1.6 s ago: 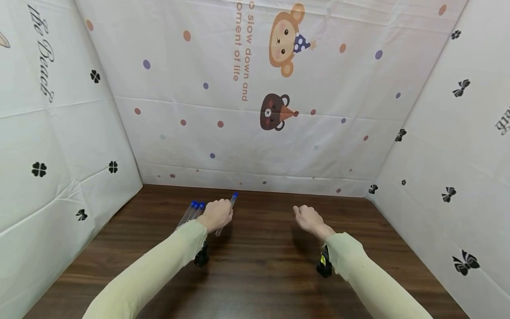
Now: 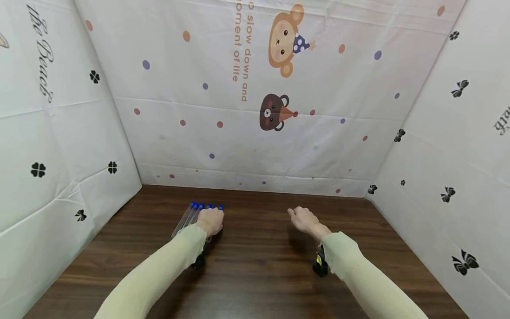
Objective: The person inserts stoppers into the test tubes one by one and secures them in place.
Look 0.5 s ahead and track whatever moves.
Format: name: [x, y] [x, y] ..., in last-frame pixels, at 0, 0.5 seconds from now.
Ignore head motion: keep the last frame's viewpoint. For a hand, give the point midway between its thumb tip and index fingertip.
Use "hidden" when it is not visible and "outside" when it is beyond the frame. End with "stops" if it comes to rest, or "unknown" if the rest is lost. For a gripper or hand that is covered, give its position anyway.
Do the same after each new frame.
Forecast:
left hand: [218, 227] [240, 204]
right hand: [293, 218] [264, 196]

